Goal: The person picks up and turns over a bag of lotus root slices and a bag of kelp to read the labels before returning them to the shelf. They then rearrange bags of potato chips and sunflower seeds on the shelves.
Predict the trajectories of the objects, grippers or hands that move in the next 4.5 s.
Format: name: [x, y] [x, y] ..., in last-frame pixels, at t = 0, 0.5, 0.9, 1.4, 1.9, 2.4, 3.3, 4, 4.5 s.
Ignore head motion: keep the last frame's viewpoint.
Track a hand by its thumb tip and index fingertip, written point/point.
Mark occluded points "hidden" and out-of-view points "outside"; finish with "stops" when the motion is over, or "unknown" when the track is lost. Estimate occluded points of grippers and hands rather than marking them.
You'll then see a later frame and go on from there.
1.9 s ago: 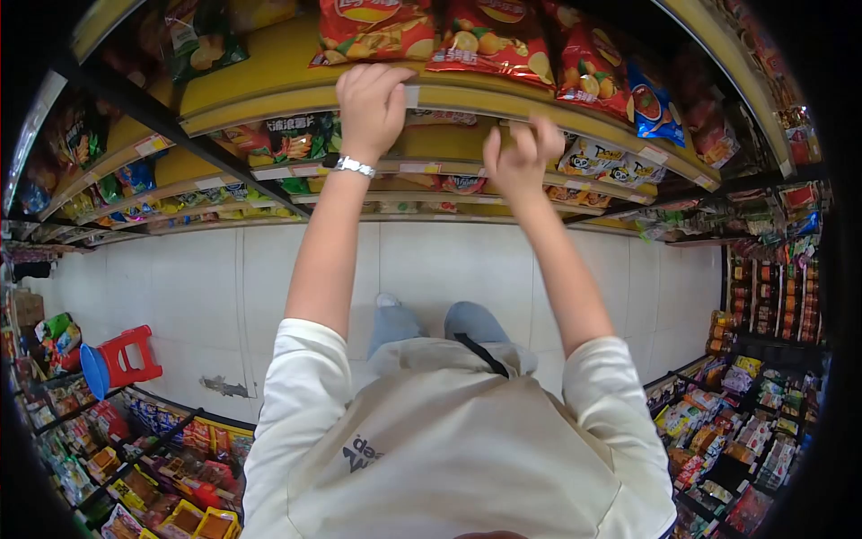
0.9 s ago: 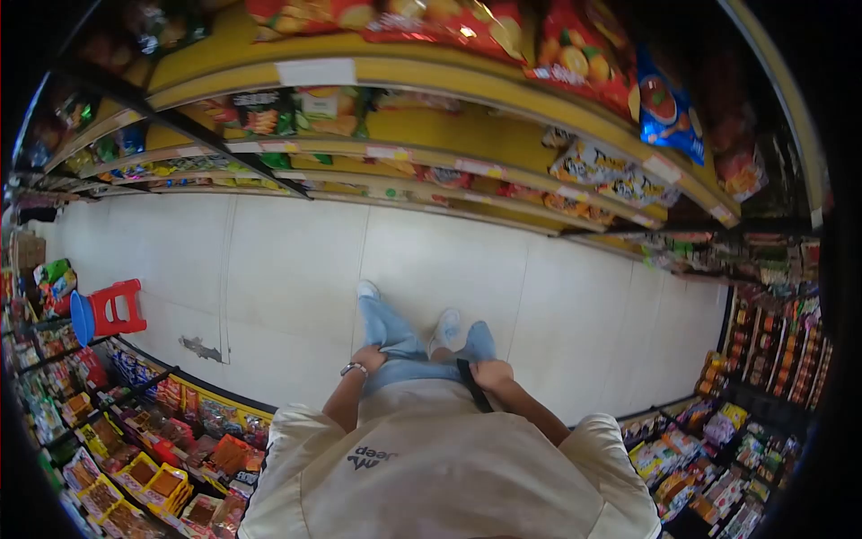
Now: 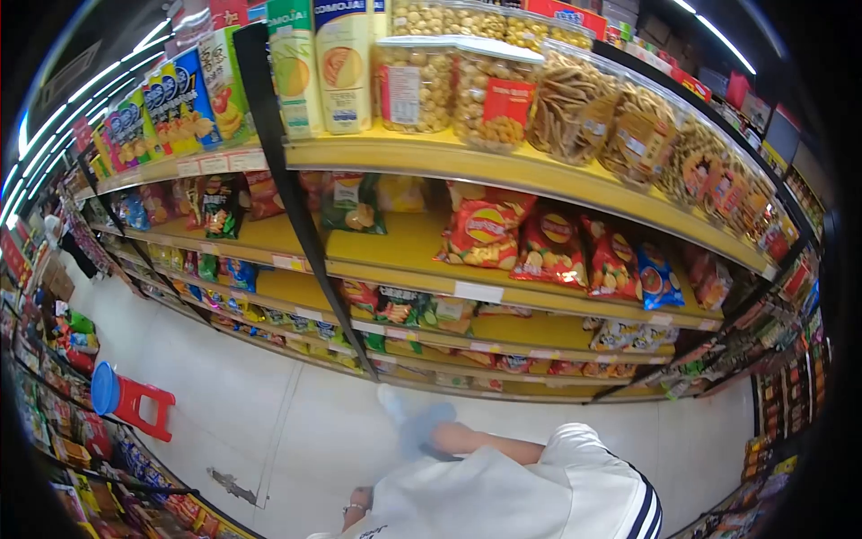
left hand: [372, 488]/[372, 490] [291, 369]/[286, 345] [269, 308]/[269, 273] [249, 342]/[249, 324] [205, 362]/[213, 353] [218, 382]/[225, 380] [215, 385]/[242, 387] [389, 463]/[410, 470] [475, 478]/[504, 493]
right hand: [438, 444]/[437, 440] [313, 361]/[295, 343] [280, 327]/[269, 313] [250, 331]/[247, 328] [197, 334]/[198, 328] [172, 355]/[167, 335] [218, 406]/[198, 419] [427, 472]/[419, 443] [461, 487]/[460, 460]

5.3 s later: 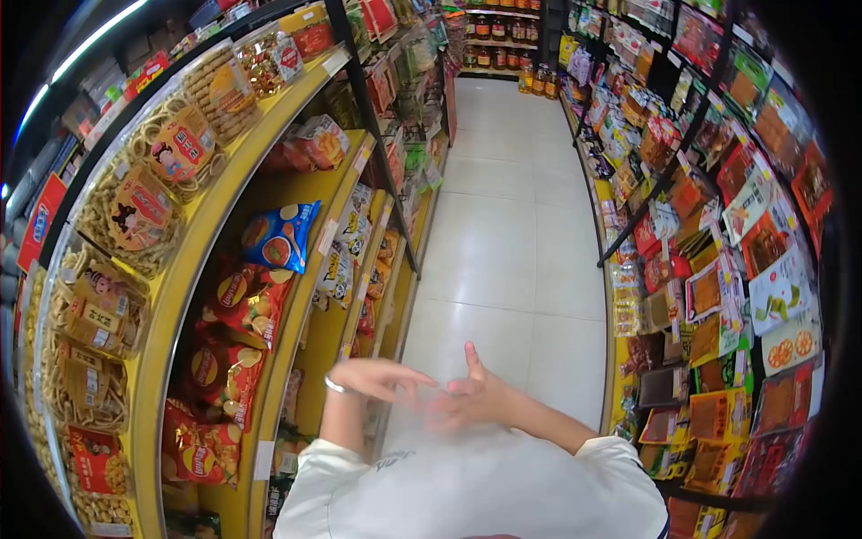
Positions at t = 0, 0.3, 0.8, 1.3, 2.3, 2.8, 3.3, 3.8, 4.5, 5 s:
left hand: [402, 402]/[433, 382] [368, 287]/[332, 249] [516, 313]/[526, 302] [523, 167]/[533, 139] [578, 162]/[579, 165] [531, 107]/[525, 110] [494, 43]/[491, 39] [504, 27]/[519, 23] [517, 38]/[516, 34] [487, 59]/[477, 65]
right hand: [439, 403]/[424, 415] [458, 353]/[434, 349] [507, 274]/[492, 275] [534, 201]/[527, 182] [603, 90]/[593, 75] [558, 92]/[549, 83] [532, 87]/[527, 91] [511, 83]/[508, 87] [502, 57]/[500, 60] [502, 47]/[501, 39]

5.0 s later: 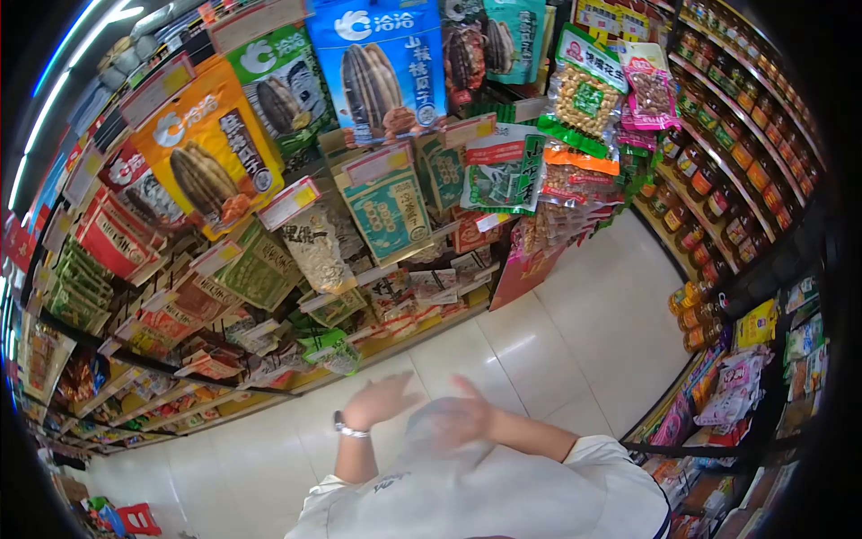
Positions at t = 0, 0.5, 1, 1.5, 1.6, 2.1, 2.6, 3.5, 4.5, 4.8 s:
left hand: [422, 395]/[408, 372] [471, 338]/[480, 334] [513, 239]/[526, 233] [533, 226]/[544, 215] [541, 216]/[542, 206] [583, 243]/[583, 236] [593, 307]/[595, 284] [408, 351]/[383, 325] [366, 491]/[347, 490] [334, 490]/[319, 487]
right hand: [442, 433]/[431, 438] [483, 323]/[470, 301] [485, 269]/[467, 247] [531, 256]/[519, 243] [533, 257]/[523, 248] [592, 278]/[588, 276] [573, 296]/[552, 290] [430, 322]/[419, 310] [321, 285]/[330, 253] [282, 354]/[270, 348]

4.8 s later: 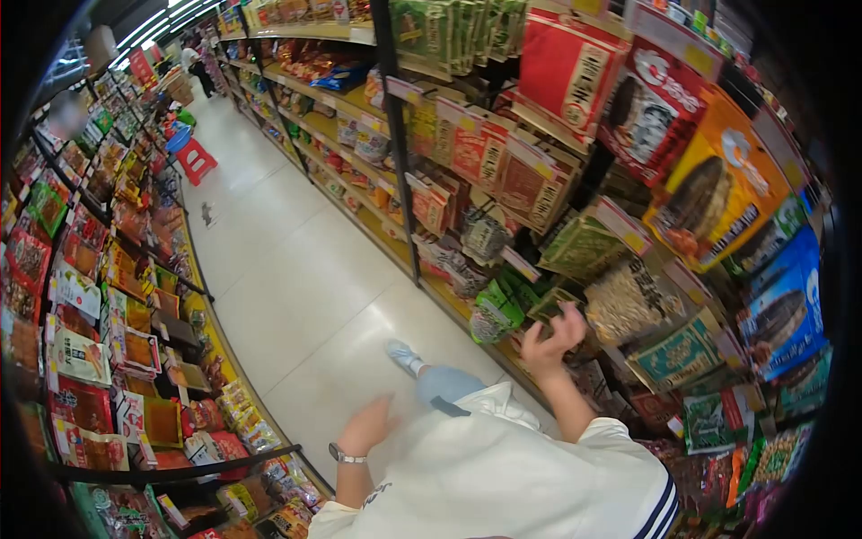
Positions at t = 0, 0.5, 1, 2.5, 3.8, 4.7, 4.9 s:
left hand: [401, 416]/[389, 394] [331, 291]/[327, 272] [287, 202]/[289, 193] [185, 126]/[184, 120] [133, 188]/[129, 184] [157, 153]/[154, 154] [162, 144]/[159, 147]
right hand: [540, 324]/[552, 317] [345, 275]/[323, 268] [290, 201]/[276, 192] [185, 123]/[188, 133] [143, 184]/[138, 192] [145, 147]/[145, 152] [146, 136]/[141, 140]

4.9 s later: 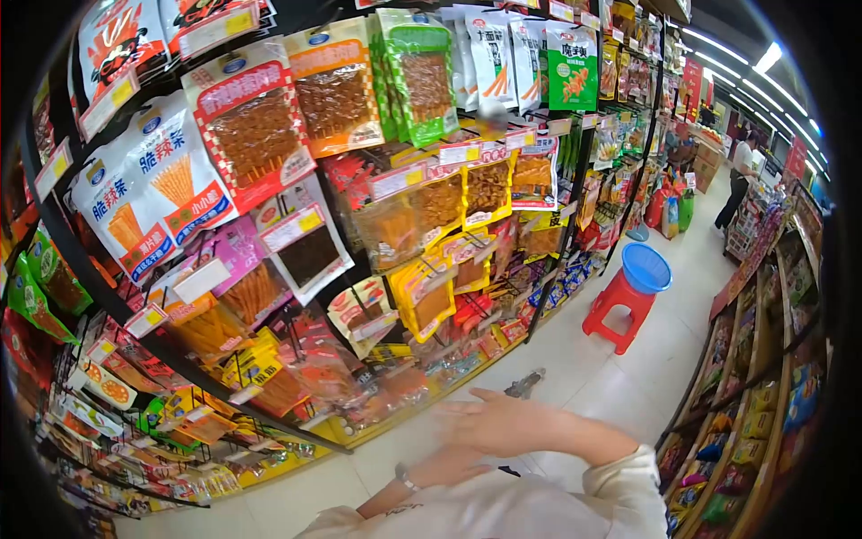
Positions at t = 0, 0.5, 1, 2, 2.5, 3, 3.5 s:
left hand: [486, 469]/[493, 442] [507, 353]/[515, 343] [540, 270]/[540, 272] [661, 185]/[653, 170] [684, 200]/[672, 178] [655, 262]/[659, 250] [640, 319]/[630, 311]
right hand: [469, 443]/[440, 436] [532, 390]/[531, 388] [558, 312]/[546, 314] [662, 231]/[666, 230] [652, 259]/[647, 265] [640, 252]/[635, 259] [666, 276]/[665, 288]

